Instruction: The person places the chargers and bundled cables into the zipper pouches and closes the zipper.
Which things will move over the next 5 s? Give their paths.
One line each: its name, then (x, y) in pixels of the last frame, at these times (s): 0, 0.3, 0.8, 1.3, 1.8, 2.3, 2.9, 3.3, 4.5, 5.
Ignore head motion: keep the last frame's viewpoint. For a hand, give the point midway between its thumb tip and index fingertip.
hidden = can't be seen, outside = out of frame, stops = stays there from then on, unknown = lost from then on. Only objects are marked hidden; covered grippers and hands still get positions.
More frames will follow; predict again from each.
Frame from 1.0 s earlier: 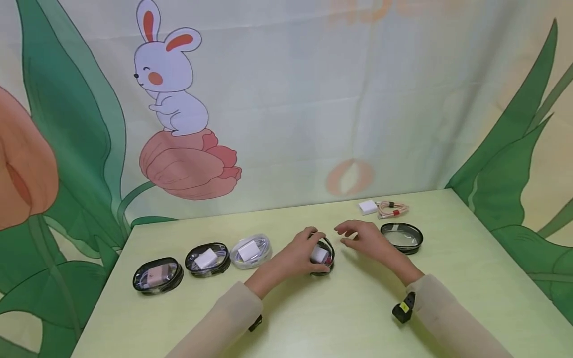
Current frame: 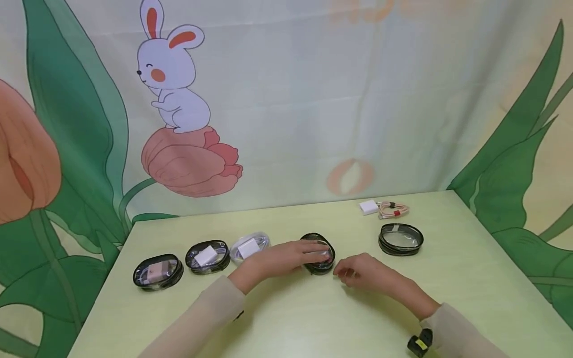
black-rimmed clear zipper pouch: (318, 254) (312, 252) (306, 247) (304, 245) (303, 243) (302, 244) (301, 248) stops
left hand: (306, 252) (306, 248) (303, 242) (305, 240) (300, 239) (308, 236) (305, 243) (303, 244) (299, 242) (299, 242)
right hand: (327, 265) (322, 263) (310, 250) (311, 248) (314, 240) (313, 245) (312, 249) (312, 240) (309, 244) (312, 237)

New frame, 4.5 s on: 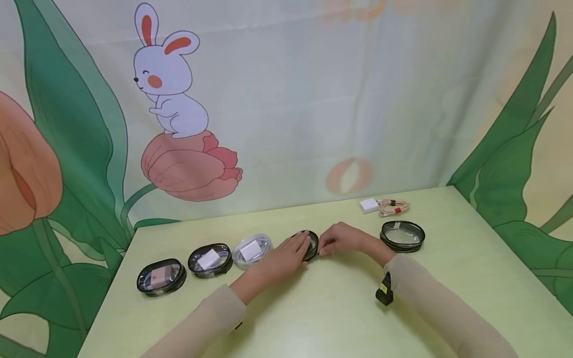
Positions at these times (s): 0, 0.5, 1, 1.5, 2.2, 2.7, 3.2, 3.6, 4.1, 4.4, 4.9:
left hand: (301, 242) (300, 242) (306, 239) (306, 242) (300, 243) (296, 242) (298, 241) (302, 238) (297, 241) (304, 240) (323, 244)
right hand: (311, 244) (313, 237) (311, 242) (311, 245) (306, 246) (306, 245) (319, 230) (317, 231) (316, 237) (319, 235) (334, 225)

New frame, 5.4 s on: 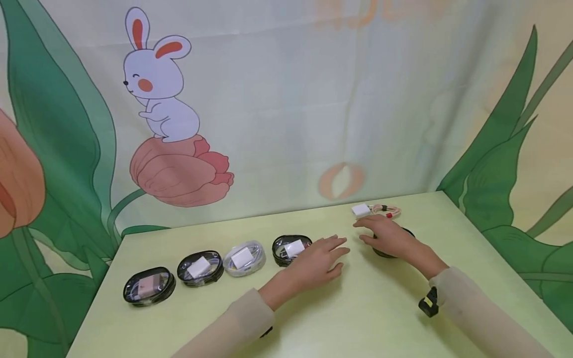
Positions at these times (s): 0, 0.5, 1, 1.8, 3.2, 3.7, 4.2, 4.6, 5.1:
black-rimmed clear zipper pouch: (394, 242) (394, 242) (392, 239) (375, 242) (366, 250) (368, 250) (366, 247) stops
left hand: (332, 248) (347, 250) (359, 245) (360, 245) (361, 241) stops
right hand: (344, 226) (361, 223) (369, 217) (373, 218) (372, 210) (366, 204) (366, 207) (366, 210) (368, 212)

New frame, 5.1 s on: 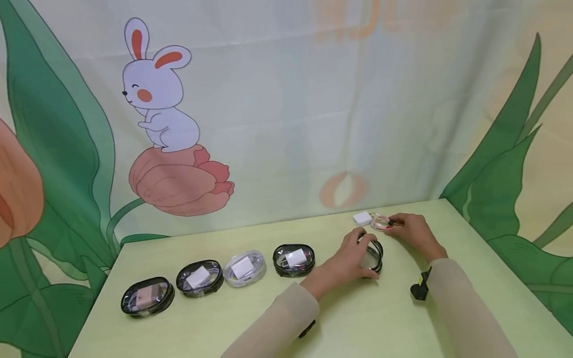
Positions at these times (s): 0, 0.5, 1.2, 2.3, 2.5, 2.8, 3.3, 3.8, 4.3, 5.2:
black-rimmed clear zipper pouch: (368, 255) (368, 254) (368, 252) (365, 250) (364, 251) (364, 250) (362, 249) (359, 249) (358, 250) (351, 249)
bundled pink cable: (383, 223) (390, 230) (384, 236) hidden hidden hidden (362, 249) (360, 250) (356, 250) (354, 253)
left hand: (361, 248) (361, 248) (363, 244) (353, 244) (354, 245) (353, 243) (351, 242) (350, 240) (346, 240) (340, 240)
right hand: (370, 220) (376, 225) (372, 232) (356, 239) (353, 236) (352, 236) (353, 246) (354, 249) (344, 247) (348, 212)

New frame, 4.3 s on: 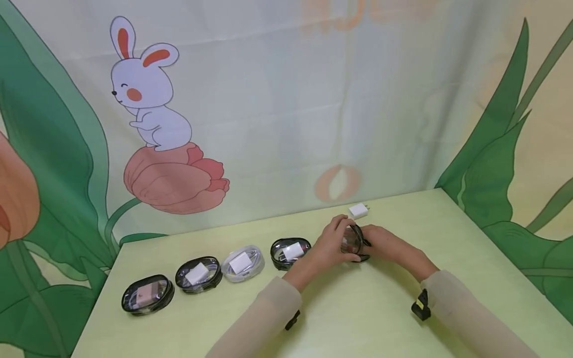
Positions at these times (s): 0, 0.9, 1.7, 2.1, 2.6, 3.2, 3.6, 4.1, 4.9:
white charger: (358, 211) (358, 211) (357, 210) (355, 210) (355, 218) (352, 231) (352, 233) (353, 236) (342, 236)
right hand: (341, 239) (345, 205) (342, 207) (342, 209) (342, 215) (337, 225) (338, 227) (339, 230) (335, 233)

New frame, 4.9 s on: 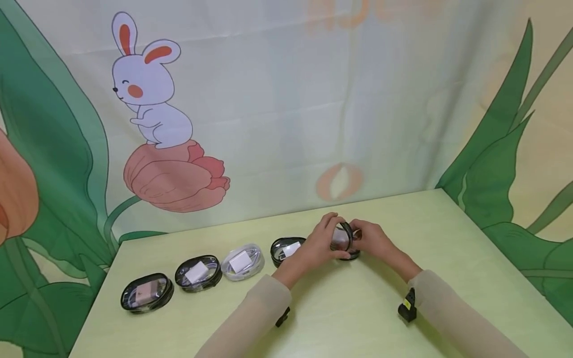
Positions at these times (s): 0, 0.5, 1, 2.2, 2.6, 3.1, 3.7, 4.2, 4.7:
right hand: (335, 233) (342, 230) (348, 225) (354, 242) (348, 240) (350, 238) (353, 232) (352, 229) (349, 238)

